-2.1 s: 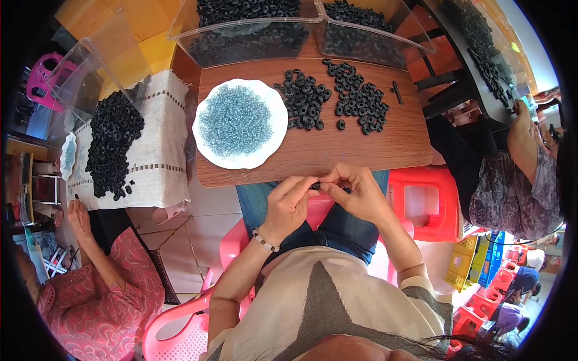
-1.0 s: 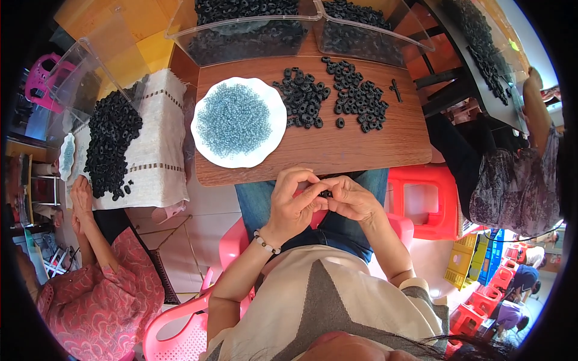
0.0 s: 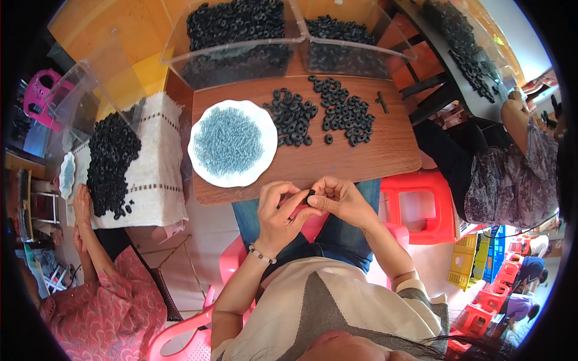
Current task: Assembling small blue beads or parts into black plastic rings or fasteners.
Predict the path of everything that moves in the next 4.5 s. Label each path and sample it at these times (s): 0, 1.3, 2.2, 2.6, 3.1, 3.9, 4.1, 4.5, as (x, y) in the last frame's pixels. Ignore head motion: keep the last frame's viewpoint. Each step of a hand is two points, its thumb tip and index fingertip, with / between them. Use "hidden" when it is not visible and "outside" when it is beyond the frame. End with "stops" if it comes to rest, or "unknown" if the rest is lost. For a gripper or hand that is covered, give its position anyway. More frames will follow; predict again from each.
black plastic ring: hidden hidden (299, 188) (296, 188) (298, 188) (282, 179) (286, 179) (288, 180)
left hand: (315, 211)/(306, 192) (305, 197)/(303, 194) (300, 195)/(297, 177) (300, 192)/(295, 179) (303, 193)/(299, 181) (288, 183)/(279, 169) (290, 183)/(284, 170) (294, 185)/(287, 172)
right hand: (310, 199)/(314, 195) (315, 120)/(316, 109) (306, 186)/(304, 181) (291, 152)/(290, 145) (270, 147)/(268, 142) (279, 150)/(281, 145) (262, 142)/(263, 138) (263, 143)/(267, 141)

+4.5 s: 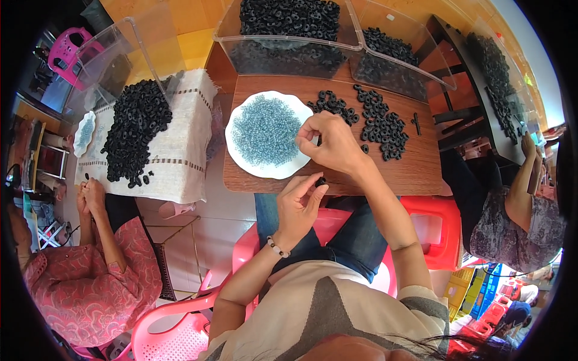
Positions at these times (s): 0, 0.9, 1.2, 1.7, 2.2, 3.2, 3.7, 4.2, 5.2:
black plastic ring: (321, 181) (321, 183) (322, 183) (322, 183) (323, 183) (323, 186) (328, 192) (329, 195) (326, 190)
small blue spring: hidden hidden hidden hidden (303, 141) (332, 184) (334, 193) hidden hidden
left hand: (326, 187)/(321, 174) (326, 187)/(321, 175) (327, 188)/(321, 175) (328, 188)/(321, 176) (329, 188)/(322, 175) (322, 193)/(322, 177) (321, 195)/(329, 182) (333, 199)/(334, 184) (330, 196)/(330, 180)
right hand: (303, 141)/(308, 140) (308, 150)/(310, 143) (307, 150)/(308, 147) (306, 150)/(308, 146) (310, 147)/(309, 144) (343, 183)/(344, 180) (339, 193)/(343, 189) (335, 194)/(341, 183) (353, 150)/(355, 145)

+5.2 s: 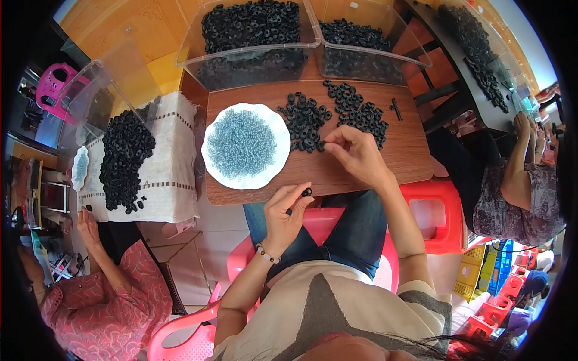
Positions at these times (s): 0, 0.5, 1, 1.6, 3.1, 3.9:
black plastic ring: (307, 192) (316, 198) (315, 199) (319, 202) stops
small black plastic insert: (323, 143) (322, 196) (334, 191) (325, 201) stops
left hand: (311, 198)/(309, 182) (316, 203)/(315, 187) (320, 205)/(316, 189) (318, 207)/(318, 192) (317, 211)/(320, 195) (319, 211)/(319, 199)
right hand: (330, 147)/(331, 142) (326, 197)/(321, 187) (337, 193)/(332, 190) (331, 203)/(327, 196) (329, 209)/(329, 206) (335, 205)/(328, 197)

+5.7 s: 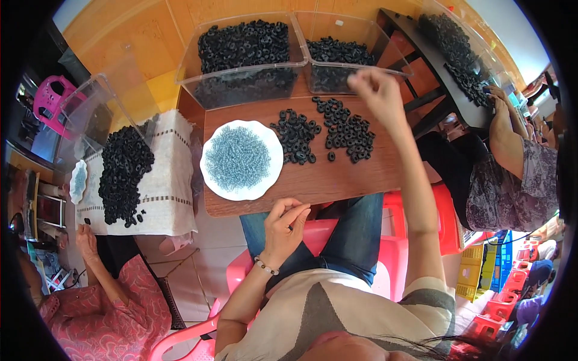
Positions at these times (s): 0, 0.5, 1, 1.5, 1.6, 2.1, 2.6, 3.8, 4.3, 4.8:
black plastic ring: hidden hidden (313, 141) (306, 201) (305, 208) (299, 206) (299, 206) (281, 208) (274, 206) (268, 202)
left hand: (305, 211)/(308, 205) (309, 212)/(310, 206) (304, 210)/(305, 204) (304, 210)/(297, 193) (306, 213)/(303, 197) (302, 209)/(299, 195) (301, 209)/(301, 200) (285, 212)/(285, 201) (273, 209)/(278, 201) (273, 207)/(271, 192)
right hand: (352, 80)/(355, 82) (318, 130)/(317, 122) (318, 145)/(315, 138) (312, 195)/(303, 193) (309, 200)/(303, 199) (305, 197)/(302, 193) (314, 167)/(314, 155) (278, 180)/(275, 174) (278, 182)/(277, 177) (275, 165)/(277, 162)

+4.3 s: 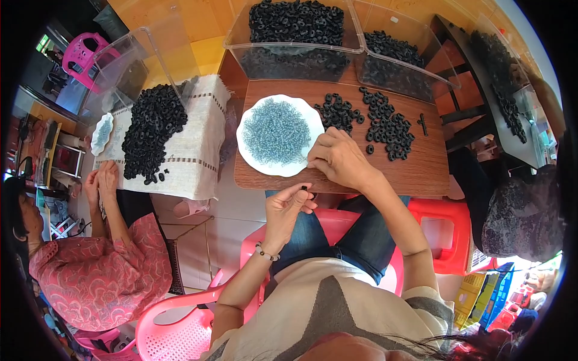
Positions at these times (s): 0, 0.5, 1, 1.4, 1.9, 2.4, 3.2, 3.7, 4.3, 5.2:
black plastic ring: (304, 188) (300, 183) (316, 197) (324, 210) (323, 203) (323, 203) (334, 210) (338, 208) (340, 211) (342, 215)
small black plastic insert: (337, 154) (337, 154) (337, 154) (337, 154) (337, 155) (343, 154) (342, 208) (350, 206) (348, 210) (349, 213)
small blue spring: hidden (311, 142) (323, 194) hidden hidden hidden hidden hidden hidden hidden
left hand: (304, 191)/(309, 183) (305, 189)/(305, 174) (319, 202)/(318, 187) (324, 214)/(326, 201) (329, 211)/(327, 196) (328, 210)/(327, 196) (337, 216)/(338, 201) (339, 215)/(342, 198) (335, 215)/(343, 200) (337, 221)/(344, 206)
right hand: (313, 165)/(313, 159) (315, 146)/(316, 144) (332, 199)/(333, 192) (337, 210)/(338, 201) (344, 158)/(339, 150) (346, 161)/(347, 155) (344, 212)/(343, 205) (353, 211)/(352, 207) (351, 215)/(351, 211) (350, 216)/(352, 216)

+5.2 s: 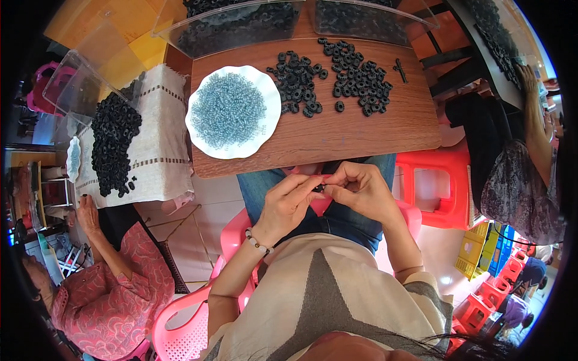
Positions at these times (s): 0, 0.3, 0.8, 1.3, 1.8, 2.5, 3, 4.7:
black plastic ring: (319, 188) (319, 193) (320, 192) (317, 188) (318, 192) (319, 191) (331, 198) hidden
left hand: (314, 195)/(318, 178) (312, 199)/(318, 184) (313, 197)/(317, 183) (315, 193)/(319, 176) (313, 196)/(318, 181) (318, 197)/(322, 181) (328, 204)/(333, 187) (311, 177)/(309, 173)
right hand: (327, 189)/(330, 188) (328, 194)/(332, 196) (329, 193)/(331, 194) (328, 187)/(329, 182) (327, 192)/(334, 195) (333, 191)/(329, 185) (346, 192)/(309, 192) (318, 76)/(314, 64)

